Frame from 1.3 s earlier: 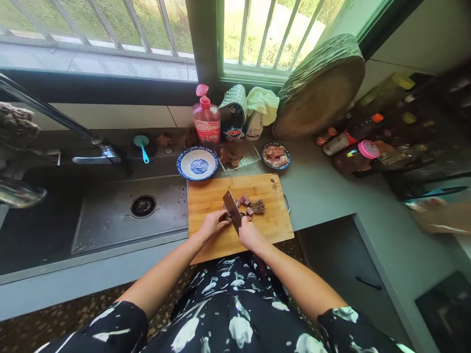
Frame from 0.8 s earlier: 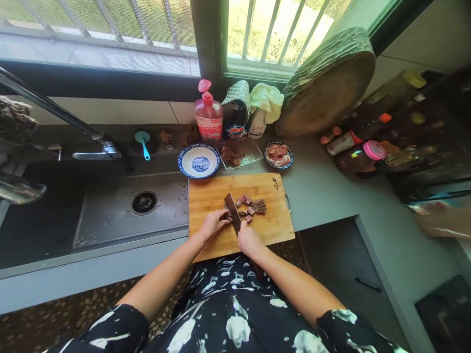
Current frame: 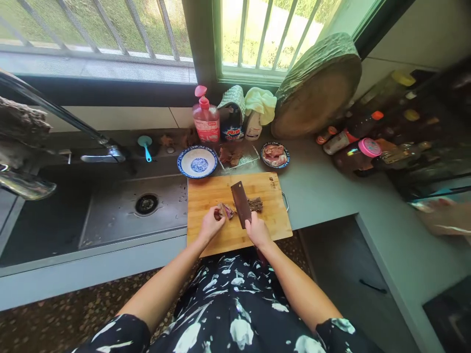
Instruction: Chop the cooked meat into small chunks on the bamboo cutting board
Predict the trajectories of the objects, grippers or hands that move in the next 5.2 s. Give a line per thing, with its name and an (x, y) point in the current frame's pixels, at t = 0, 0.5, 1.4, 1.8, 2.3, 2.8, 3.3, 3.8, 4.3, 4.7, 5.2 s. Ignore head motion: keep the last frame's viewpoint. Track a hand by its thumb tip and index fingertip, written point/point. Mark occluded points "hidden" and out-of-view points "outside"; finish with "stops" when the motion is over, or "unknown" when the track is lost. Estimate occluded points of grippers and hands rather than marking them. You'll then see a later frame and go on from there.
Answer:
steel cleaver: (241, 204) (242, 207) (233, 207) (236, 208) (231, 215) (227, 207) (243, 208) (238, 213) (231, 211) (229, 206) (225, 211)
left hand: (224, 217)/(221, 210) (234, 213)/(230, 208) (228, 218)/(228, 214) (224, 215)/(229, 212) (224, 217)/(223, 213) (224, 216)/(223, 213) (218, 213)/(215, 208) (214, 213)/(218, 205) (218, 218)/(214, 211) stops
right hand: (248, 221)/(250, 217) (248, 226)/(250, 223) (241, 227)/(243, 221) (244, 226)/(246, 222) (241, 234)/(241, 231) (238, 226)/(239, 221) (249, 225)/(251, 222) (245, 228)/(248, 221) (239, 227)/(241, 225) (238, 224)/(240, 223) (238, 229)/(237, 226)

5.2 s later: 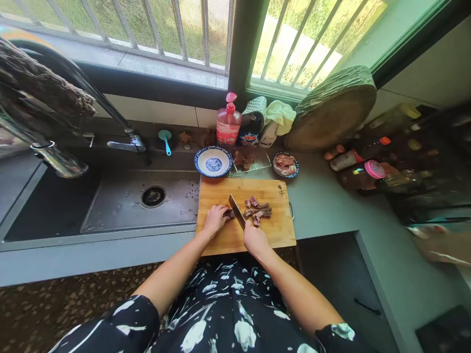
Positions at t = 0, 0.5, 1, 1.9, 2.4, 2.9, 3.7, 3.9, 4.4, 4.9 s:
steel cleaver: (237, 212) (234, 203) (229, 210) (257, 208) (244, 217) (252, 211) (252, 212) (253, 212) (244, 210) (236, 211)
dark strip of cooked meat: (229, 214) (229, 214) (224, 216) (248, 211) hidden hidden hidden hidden hidden hidden
large chunk of cooked meat: (239, 159) (239, 159) (239, 159) (239, 159) (240, 156) (241, 163) (227, 217) (229, 214) stops
left hand: (228, 217)/(230, 210) (229, 219)/(229, 211) (225, 220)/(227, 213) (248, 216)/(249, 211) (243, 159)/(244, 153) (244, 162)/(242, 164) (222, 219)/(224, 229) (230, 219)/(224, 210) (228, 214)/(224, 211) (230, 222)/(232, 215)
right hand: (248, 231)/(248, 228) (241, 222)/(244, 217) (239, 231)/(239, 228) (261, 224)/(264, 221) (255, 234)/(254, 230) (260, 227)/(261, 226) (259, 227)/(262, 226) (259, 227)/(262, 226) (253, 229)/(254, 227) (247, 232)/(247, 230)

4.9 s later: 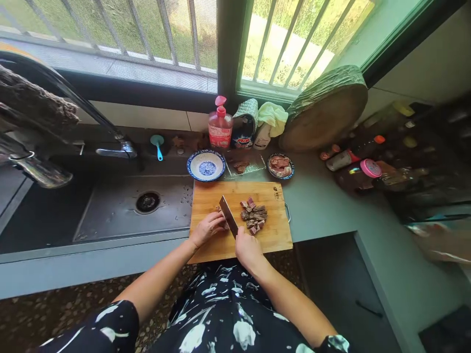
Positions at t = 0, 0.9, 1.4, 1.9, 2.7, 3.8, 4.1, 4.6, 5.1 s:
steel cleaver: (229, 216) (224, 214) (225, 215) (225, 215) (242, 216) (217, 222) stops
large chunk of cooked meat: (220, 218) (221, 216) (222, 218) (222, 222) (213, 225) stops
left hand: (223, 227)/(226, 220) (220, 228)/(222, 220) (222, 228)/(222, 221) (223, 229)/(224, 218) (220, 220)/(211, 221) (211, 229)/(215, 223) stops

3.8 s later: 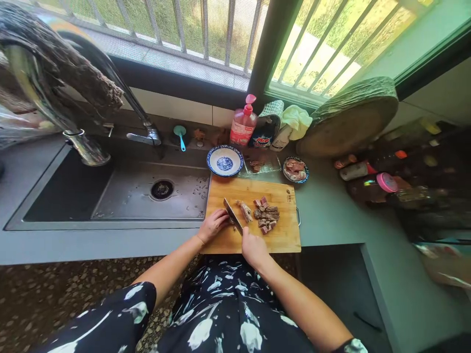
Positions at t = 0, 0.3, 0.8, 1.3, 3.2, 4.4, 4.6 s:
steel cleaver: (233, 217) (231, 215) (231, 214) (233, 214) (232, 213) (245, 228) (231, 226)
large chunk of cooked meat: (227, 219) (226, 218) (226, 217) (228, 218) (231, 215) (240, 219) (240, 219)
pinkish wedge of cooked meat: (244, 210) (244, 210) (244, 210) (244, 210) (244, 210) (234, 185) (222, 197)
left hand: (226, 223)/(230, 217) (227, 223)/(229, 217) (226, 223)/(229, 217) (223, 223)/(229, 216) (225, 222)/(228, 211) (232, 186)/(230, 185) (225, 196)/(223, 194)
right hand: (246, 239)/(244, 235) (244, 237)/(242, 234) (244, 238)/(241, 234) (244, 232)/(245, 227) (242, 236)/(241, 229) (254, 247)/(255, 245) (244, 248)/(244, 244)

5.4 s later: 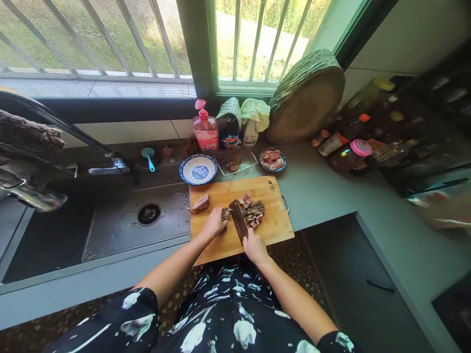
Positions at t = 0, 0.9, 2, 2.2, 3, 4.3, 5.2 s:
steel cleaver: (238, 221) (237, 211) (244, 208) (252, 207) (231, 215) hidden (234, 213)
large chunk of cooked meat: (225, 214) (230, 215) (237, 210) (231, 213) (224, 223) (220, 222) (224, 224)
left hand: (226, 218)/(226, 209) (232, 218)/(233, 211) (235, 215)/(238, 207) (230, 218)/(232, 206) (225, 232)/(224, 215) (225, 226)/(224, 219) (225, 229)/(225, 219)
right hand: (246, 238)/(248, 234) (245, 233)/(247, 228) (252, 227)/(254, 224) (256, 227)/(259, 225) (240, 234)/(242, 232) unknown

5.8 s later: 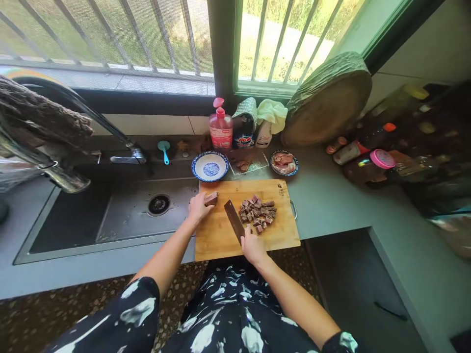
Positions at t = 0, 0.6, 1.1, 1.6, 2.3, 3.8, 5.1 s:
steel cleaver: (234, 222) (243, 213) (227, 216) (229, 225) (227, 212) (231, 217) (225, 211)
pinkish wedge of cooked meat: (210, 199) (223, 221) (223, 225) (224, 226) (221, 226) stops
left hand: (214, 206)/(211, 196) (222, 218)/(217, 215) (222, 224)/(223, 216) (220, 226)/(223, 217) (219, 226)/(221, 219) (224, 229)/(223, 218) (219, 229)/(223, 219)
right hand: (245, 238)/(247, 234) (250, 231)/(253, 228) (235, 237)/(236, 233) (241, 248)/(238, 243) (236, 227)/(239, 225) (238, 237)/(240, 235) (233, 236)/(235, 228)

